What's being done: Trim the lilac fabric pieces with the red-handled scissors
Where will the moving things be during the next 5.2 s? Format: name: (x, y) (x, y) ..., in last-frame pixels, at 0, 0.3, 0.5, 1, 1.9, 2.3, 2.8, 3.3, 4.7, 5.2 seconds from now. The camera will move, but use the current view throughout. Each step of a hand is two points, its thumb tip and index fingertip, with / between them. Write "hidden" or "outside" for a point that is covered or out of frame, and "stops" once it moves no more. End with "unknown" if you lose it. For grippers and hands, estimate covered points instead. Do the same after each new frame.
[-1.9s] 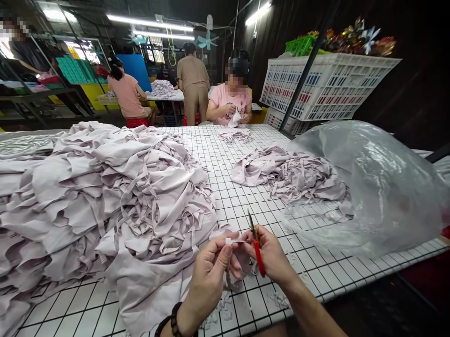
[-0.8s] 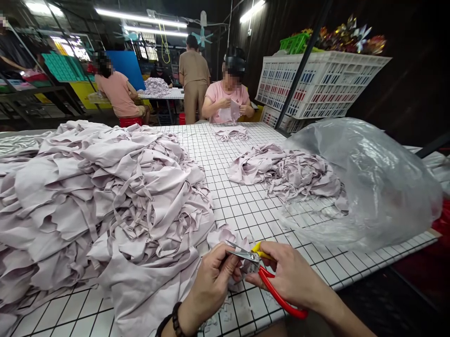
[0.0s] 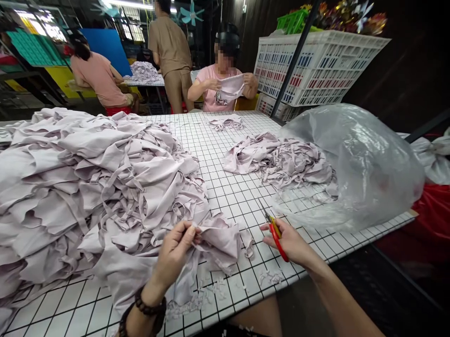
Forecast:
red and yellow handled scissors: (274, 233) (249, 225) (257, 220) (287, 252) (249, 245) (257, 252) (256, 261) (258, 263) (251, 187) (238, 293)
lilac fabric piece: (219, 242) (216, 243) (217, 242) (219, 251) (213, 250) (210, 245) (211, 245) (211, 244) hidden hidden
lilac fabric piece: hidden hidden hidden hidden hidden hidden hidden hidden (246, 161) (251, 218)
left hand: (198, 230)/(201, 233) (191, 237)/(185, 237) (235, 254)/(244, 268) (246, 249)/(258, 258) (229, 256)/(234, 263) (225, 247)/(231, 253) (232, 252)/(237, 260) (232, 252)/(236, 262) (198, 175)/(198, 174) (236, 229)/(240, 229)
right hand: (262, 237)/(264, 228) (244, 232)/(248, 226) (248, 225)/(252, 222) (268, 256)/(273, 255) (233, 247)/(241, 240) (241, 256)/(251, 252) (244, 273)/(259, 258) (247, 267)/(262, 261) (251, 190)/(250, 189) (243, 303)/(245, 289)

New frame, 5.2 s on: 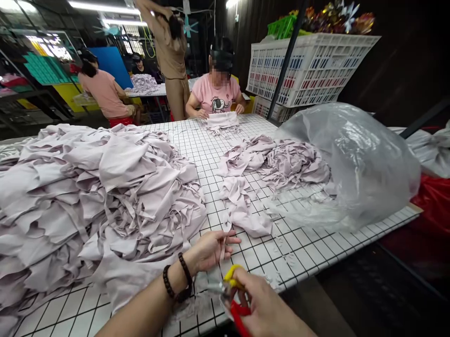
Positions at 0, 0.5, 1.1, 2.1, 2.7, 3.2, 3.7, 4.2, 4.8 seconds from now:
red and yellow handled scissors: (231, 296) (239, 226) (231, 190) (254, 236) (257, 253) (257, 254) (226, 210) (229, 213) (233, 281)
lilac fabric piece: (247, 221) (238, 226) (237, 213) (217, 220) (218, 222) (219, 222) (222, 238) (226, 246) (223, 240)
left hand: (231, 232)/(235, 232) (217, 233)/(228, 237) (222, 207)/(227, 209) (228, 231)/(235, 237) (233, 239)/(238, 246) (233, 239)/(237, 250) (229, 291)/(232, 302) (212, 238)/(212, 237) (212, 230)/(226, 229)
right hand: (236, 306)/(237, 292) (240, 230)/(237, 221) (229, 192)/(229, 188) (239, 238)/(247, 233) (243, 262)/(260, 252) (248, 255)/(266, 257) (227, 219)/(230, 214) (222, 224)/(219, 218) (244, 264)/(244, 272)

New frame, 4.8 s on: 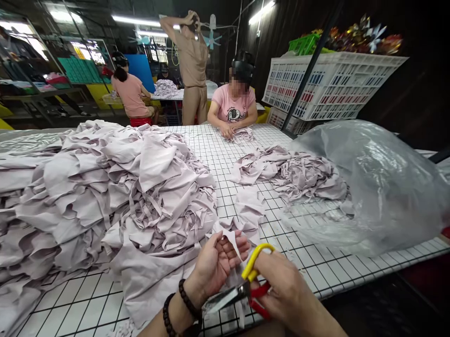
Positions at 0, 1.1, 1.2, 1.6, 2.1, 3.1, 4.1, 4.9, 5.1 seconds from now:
red and yellow handled scissors: (247, 286) (255, 233) (253, 239) (266, 263) (260, 265) (289, 253) (240, 205) (256, 216) (254, 219)
lilac fabric piece: (233, 245) (238, 249) (237, 253) (235, 259) (236, 258) (244, 251) (157, 214) stops
lilac fabric piece: (250, 203) (250, 203) (250, 203) (250, 203) (250, 203) (250, 203) (230, 201) (232, 205) (232, 205)
left hand: (225, 233)/(238, 235) (225, 247)/(230, 255) (228, 245)/(234, 253) (233, 241)/(238, 254) (234, 248)/(238, 263) (239, 268)/(240, 249) (231, 246)/(233, 244) (254, 253)/(253, 243) (253, 242)/(251, 235)
right hand: (259, 272)/(259, 279) (242, 233)/(247, 229) (240, 239)/(247, 237) (253, 272)/(267, 260) (247, 272)/(263, 264) (274, 246)/(287, 251) (239, 208)/(238, 203) (256, 220)/(254, 218) (255, 221)/(249, 217)

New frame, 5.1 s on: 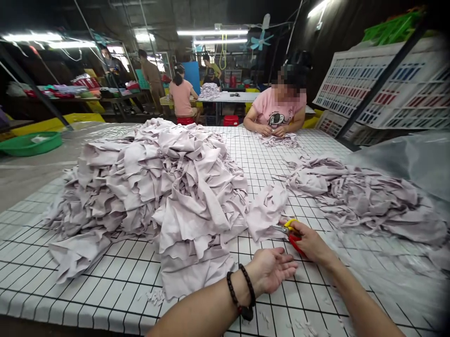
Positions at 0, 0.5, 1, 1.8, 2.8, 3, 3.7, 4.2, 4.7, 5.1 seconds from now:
red and yellow handled scissors: (291, 233) (300, 236) (298, 251) (308, 281) (301, 281) (306, 286) (294, 264) (285, 252) (295, 260) (284, 262)
lilac fabric piece: (191, 204) (191, 204) (191, 204) (191, 204) (191, 204) (191, 204) (198, 200) (244, 247) (261, 257) (260, 258)
lilac fabric piece: (267, 212) (266, 212) (269, 223) (279, 231) (277, 232) (279, 233) (283, 233) stops
left hand: (288, 258)/(285, 250) (284, 235)/(291, 241) (277, 243)/(277, 251) (281, 249)/(283, 257) (281, 256)/(282, 267) (281, 256)/(284, 267) (180, 189)/(178, 190) (246, 235)/(255, 238) (265, 252)/(262, 252) (270, 261)/(262, 260)
right hand: (291, 236)/(285, 229) (296, 239)/(294, 232) (286, 256)/(286, 242) (297, 280)/(312, 280) (292, 279)/(311, 286) (293, 278)/(313, 290) (282, 265)/(292, 270) (260, 248)/(272, 243) (273, 254)/(280, 248) (270, 258)/(271, 252)

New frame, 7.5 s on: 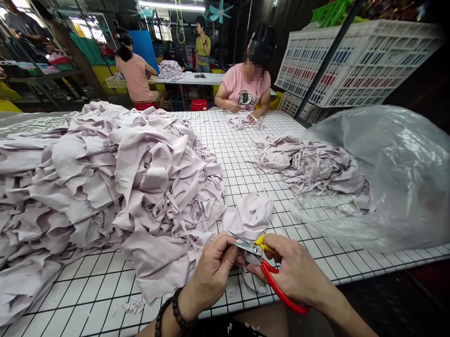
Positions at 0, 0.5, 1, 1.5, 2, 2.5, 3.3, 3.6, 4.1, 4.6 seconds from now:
red and yellow handled scissors: (266, 262) (266, 264) (272, 236) (286, 227) (263, 211) (263, 254) (261, 259) (274, 250) (282, 233) (266, 230)
lilac fabric piece: (238, 245) (238, 245) (239, 242) (232, 244) (239, 238) (237, 245) (236, 248) (237, 242) (195, 176) hidden
lilac fabric piece: (255, 212) (255, 212) (255, 212) (255, 212) (255, 212) (255, 212) (255, 212) (255, 212) (255, 212) (241, 242)
left hand: (237, 247)/(243, 256) (238, 249)/(244, 257) (242, 259)/(250, 254) (206, 244)/(201, 246) (229, 231)/(234, 241) (231, 235)/(235, 249) (234, 241)/(237, 256) (241, 250)/(237, 241) (185, 175)/(183, 171) unknown
right hand: (253, 268)/(271, 262) (256, 265)/(277, 267) (252, 236)/(257, 236) (266, 222)/(273, 223) (243, 210)/(253, 214) (250, 263)/(263, 251) (250, 260)/(270, 260) (259, 252)/(278, 254) (270, 236)/(276, 236) (262, 236)/(264, 230)

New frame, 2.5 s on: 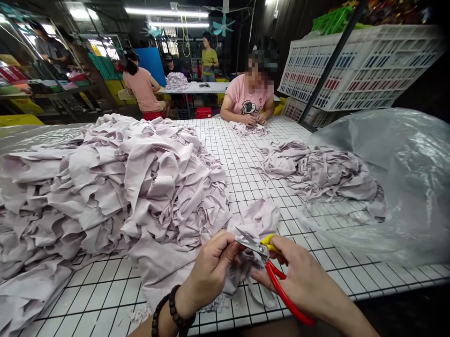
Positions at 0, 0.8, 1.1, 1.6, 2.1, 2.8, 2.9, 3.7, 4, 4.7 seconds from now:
red and yellow handled scissors: (270, 265) (268, 270) (282, 261) (290, 242) (273, 239) (247, 192) (259, 205) (273, 220) (284, 209) (271, 220)
lilac fabric piece: (243, 255) (242, 257) (243, 251) (200, 183) hidden hidden hidden hidden hidden hidden
lilac fabric piece: (260, 217) (260, 217) (260, 217) (260, 217) (247, 252) (250, 225) (248, 219) (244, 233) (249, 238) (250, 241)
left hand: (237, 244)/(241, 258) (239, 250)/(243, 266) (247, 260)/(243, 250) (191, 183)/(189, 179) unknown
right hand: (257, 274)/(271, 261) (257, 271)/(278, 272) (266, 262)/(286, 265) (278, 246)/(283, 245) (269, 245)/(271, 239) (248, 197)/(248, 193) (254, 211)/(256, 208) (269, 226)/(273, 222) (271, 218)/(277, 218) (256, 225)/(262, 217)

